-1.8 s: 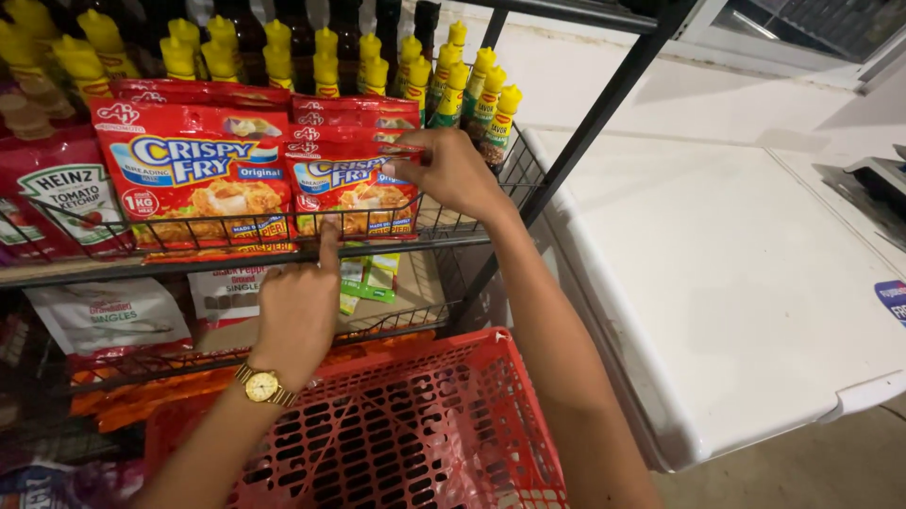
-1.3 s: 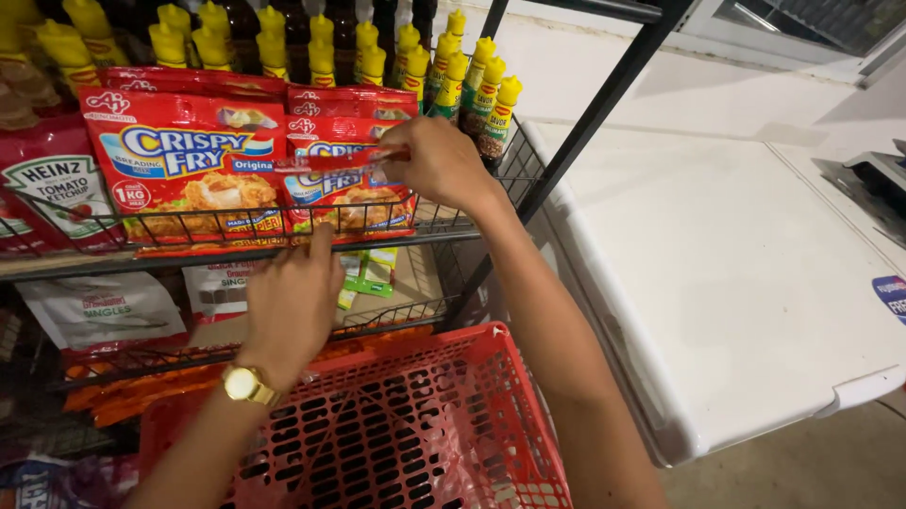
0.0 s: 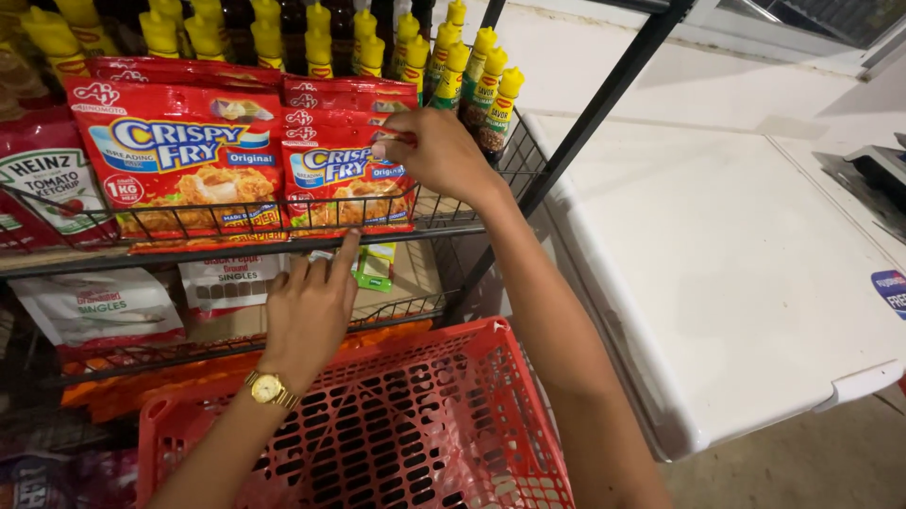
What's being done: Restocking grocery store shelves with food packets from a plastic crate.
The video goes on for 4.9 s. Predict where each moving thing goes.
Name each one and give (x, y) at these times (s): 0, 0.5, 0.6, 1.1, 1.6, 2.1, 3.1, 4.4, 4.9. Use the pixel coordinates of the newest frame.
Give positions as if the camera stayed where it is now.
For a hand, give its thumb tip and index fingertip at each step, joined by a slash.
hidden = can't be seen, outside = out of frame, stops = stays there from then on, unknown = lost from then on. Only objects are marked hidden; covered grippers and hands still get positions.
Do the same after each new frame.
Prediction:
red Crispy Fry packet: (347, 187) (347, 175) (346, 172) (346, 161) (346, 163) (347, 166) (340, 175) stops
green Knorr soup packet: (374, 266) (374, 266) (374, 266) (374, 266) (374, 266) (374, 266) (361, 267) (360, 251) (360, 251)
left hand: (348, 276)/(351, 230) (340, 253)/(344, 222) (330, 227)/(334, 197) (345, 183)/(337, 144) (370, 218)/(365, 172) (361, 225)/(359, 185) (317, 290)/(317, 284) (342, 252)/(338, 230) (326, 246)/(317, 236)
right hand: (376, 152)/(394, 144) (384, 129)/(389, 103) (389, 115)/(400, 83) (411, 134)/(404, 127) (419, 155)/(412, 160) (467, 150)/(472, 149) (362, 256)/(363, 241) (379, 235)/(374, 223) (389, 225)/(383, 216)

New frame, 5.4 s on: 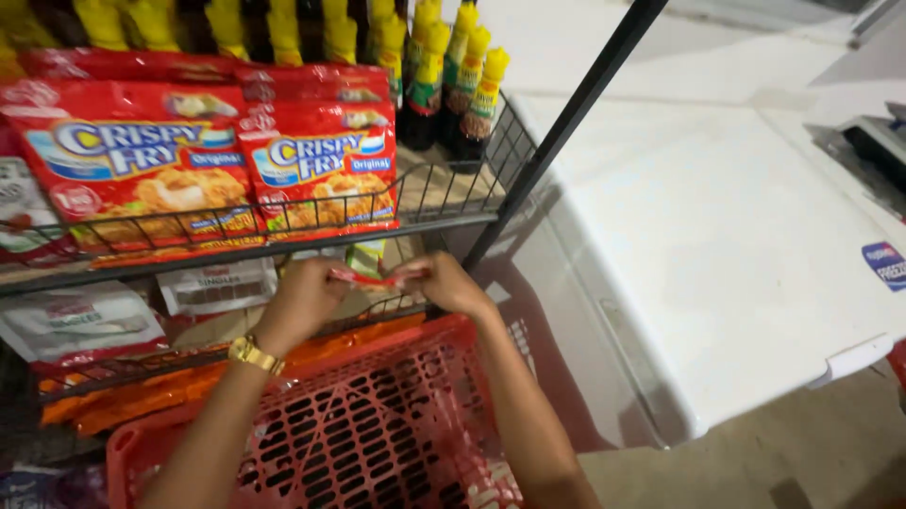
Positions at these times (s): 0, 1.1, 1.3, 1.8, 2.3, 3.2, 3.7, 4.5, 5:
red Crispy Fry packet: (371, 280) (299, 115) (305, 152) (305, 159) (312, 159) (319, 166) (317, 164) (325, 201) (325, 201)
left hand: (345, 283)/(349, 273) (241, 96)/(212, 90) (246, 133)/(205, 77) (247, 144)/(187, 78) (255, 164)/(200, 126) (255, 178)/(220, 143) (247, 132)/(235, 85) (259, 212)/(262, 186) (308, 368)/(306, 371)
right hand: (402, 288)/(392, 279) (364, 82)/(369, 84) (360, 118)/(371, 123) (353, 133)/(365, 120) (358, 127)/(382, 131) (364, 143)/(406, 159) (366, 101)/(383, 138) (422, 136)/(414, 112) outside/(346, 489)

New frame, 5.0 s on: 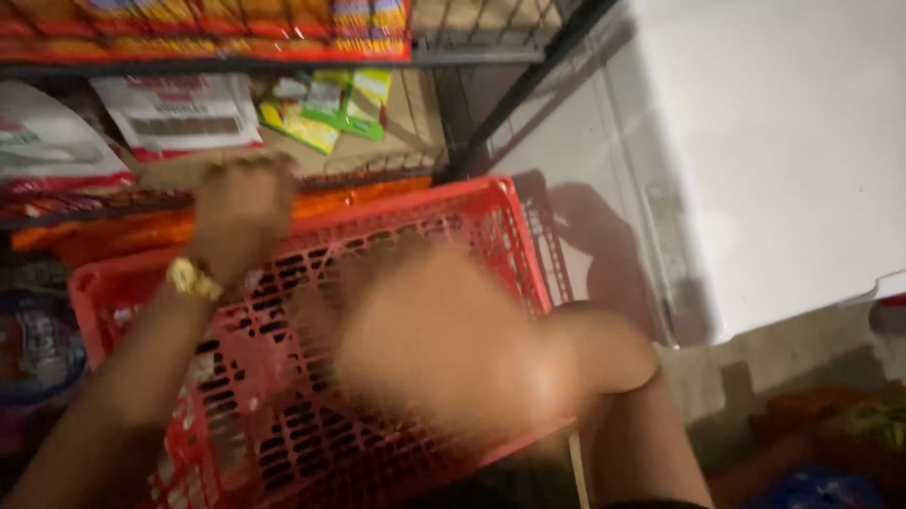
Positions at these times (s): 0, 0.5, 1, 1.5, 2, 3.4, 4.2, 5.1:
green Knorr soup packet: (350, 100) (350, 100) (350, 100) (352, 99) (354, 77) outside outside outside
green Knorr soup packet: (300, 124) (300, 124) (300, 124) (300, 124) (300, 124) (300, 124) (300, 124) (307, 98)
left hand: (299, 186)/(298, 189) (276, 162)/(276, 162) (302, 135)/(299, 107) (301, 122)/(304, 84) (334, 72)/(325, 53) outside outside (294, 72)/(273, 43)
right hand: (341, 357)/(348, 317) outside/(309, 483) (356, 133)/(356, 108) (355, 147)/(358, 119) (378, 98)/(370, 86) outside outside (326, 112)/(334, 101)

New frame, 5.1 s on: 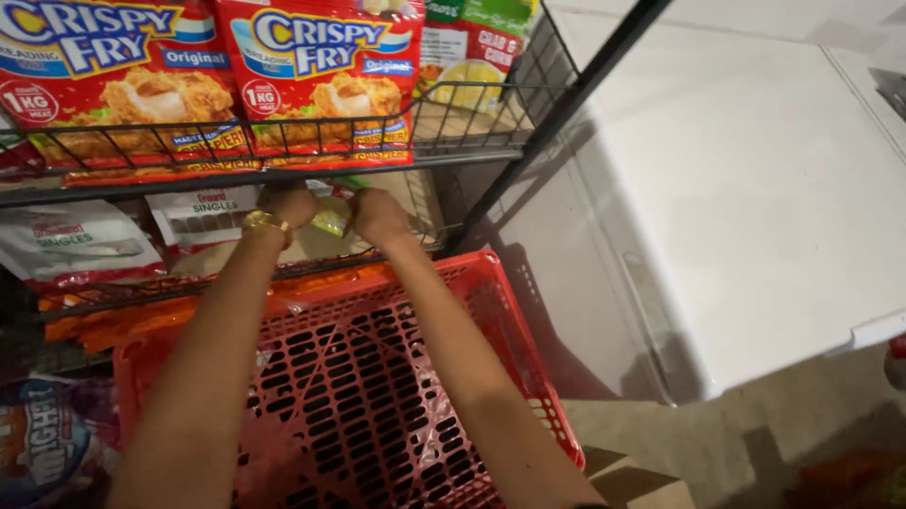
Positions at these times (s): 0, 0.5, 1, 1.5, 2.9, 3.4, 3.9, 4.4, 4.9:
green Knorr soup packet: (331, 212) (340, 219) (343, 217) (349, 212) (603, 154) (514, 29) (488, 50) (492, 60) (492, 72)
left hand: (321, 192)/(304, 170) (317, 201)/(302, 183) (327, 211)/(312, 201) (344, 195)/(313, 162) (579, 177)/(616, 123) outside outside outside (291, 110)/(292, 104)
right hand: (348, 223)/(354, 214) (363, 219)/(360, 215) (368, 216)/(382, 203) (361, 201)/(375, 183) (614, 168)/(621, 133) outside (554, 9)/outside outside outside/(560, 4)

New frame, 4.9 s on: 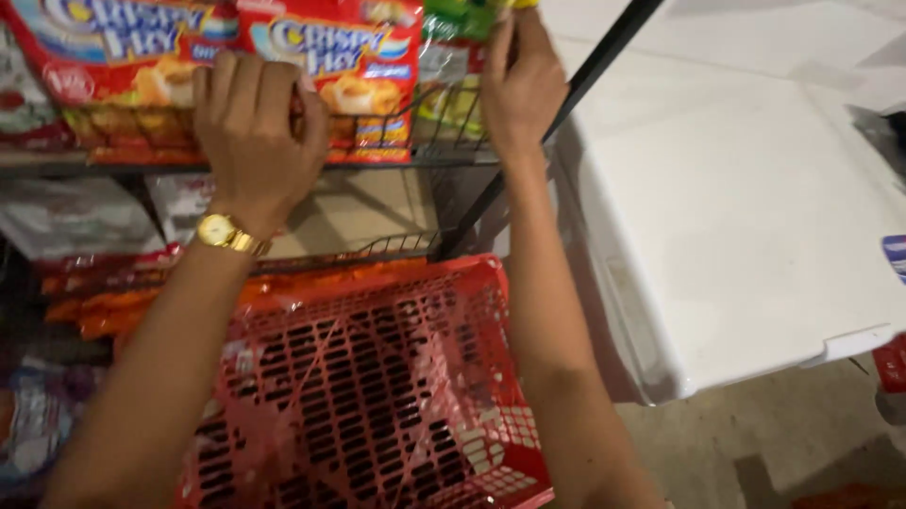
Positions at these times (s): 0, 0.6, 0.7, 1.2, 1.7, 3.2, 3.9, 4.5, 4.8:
green Knorr soup packet: (456, 71) (460, 93) (458, 93) (442, 85) stops
red plastic crate: (347, 403) (347, 403) (347, 403) (347, 403) (347, 403) (347, 403) (320, 471) (338, 452) (363, 442)
left hand: (289, 89)/(290, 85) (313, 118)/(302, 112) (314, 119)/(304, 112) (326, 210)/(324, 168) (315, 277)/(296, 257) (300, 289)/(293, 322) (259, 330)/(251, 326) (331, 300)/(317, 319) (338, 287)/(326, 315)
right hand: (505, 13)/(508, 17) (499, 43)/(502, 66) (500, 44)/(503, 64) (444, 143)/(451, 137) (327, 258)/(331, 258) (290, 284)/(303, 285) (313, 321)/(305, 308) (339, 333)/(362, 305) (362, 309)/(383, 284)

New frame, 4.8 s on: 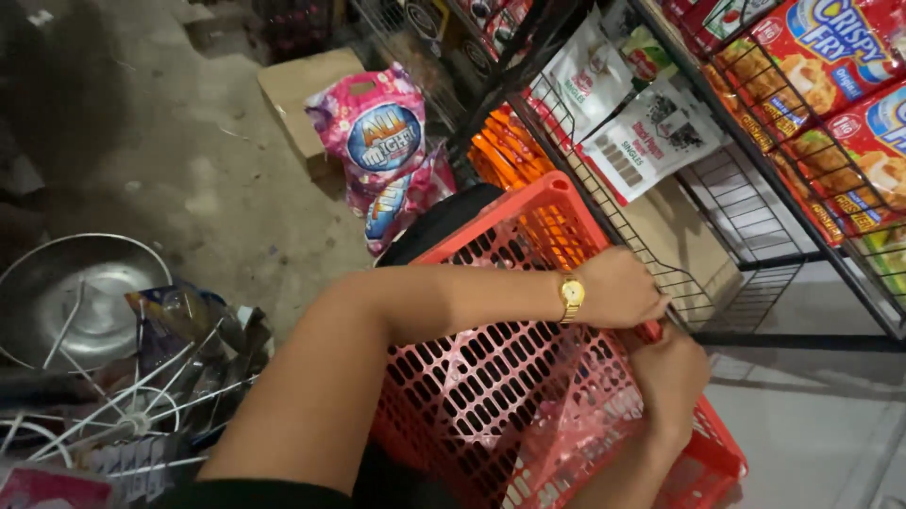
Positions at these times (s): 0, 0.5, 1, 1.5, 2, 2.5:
red plastic crate: (517, 382) (511, 364) (528, 351) (485, 311) (450, 302) (475, 304)
left hand: (664, 306)/(622, 303) (614, 314)/(588, 268) (552, 289)/(537, 276) (443, 197)/(426, 191) (353, 225)/(309, 237) (340, 248)/(304, 265)
right hand: (625, 327)/(654, 334) (602, 299)/(618, 306) (550, 292)/(561, 281) (484, 211)/(501, 187) (478, 257)/(467, 216) (592, 211)/(601, 138)

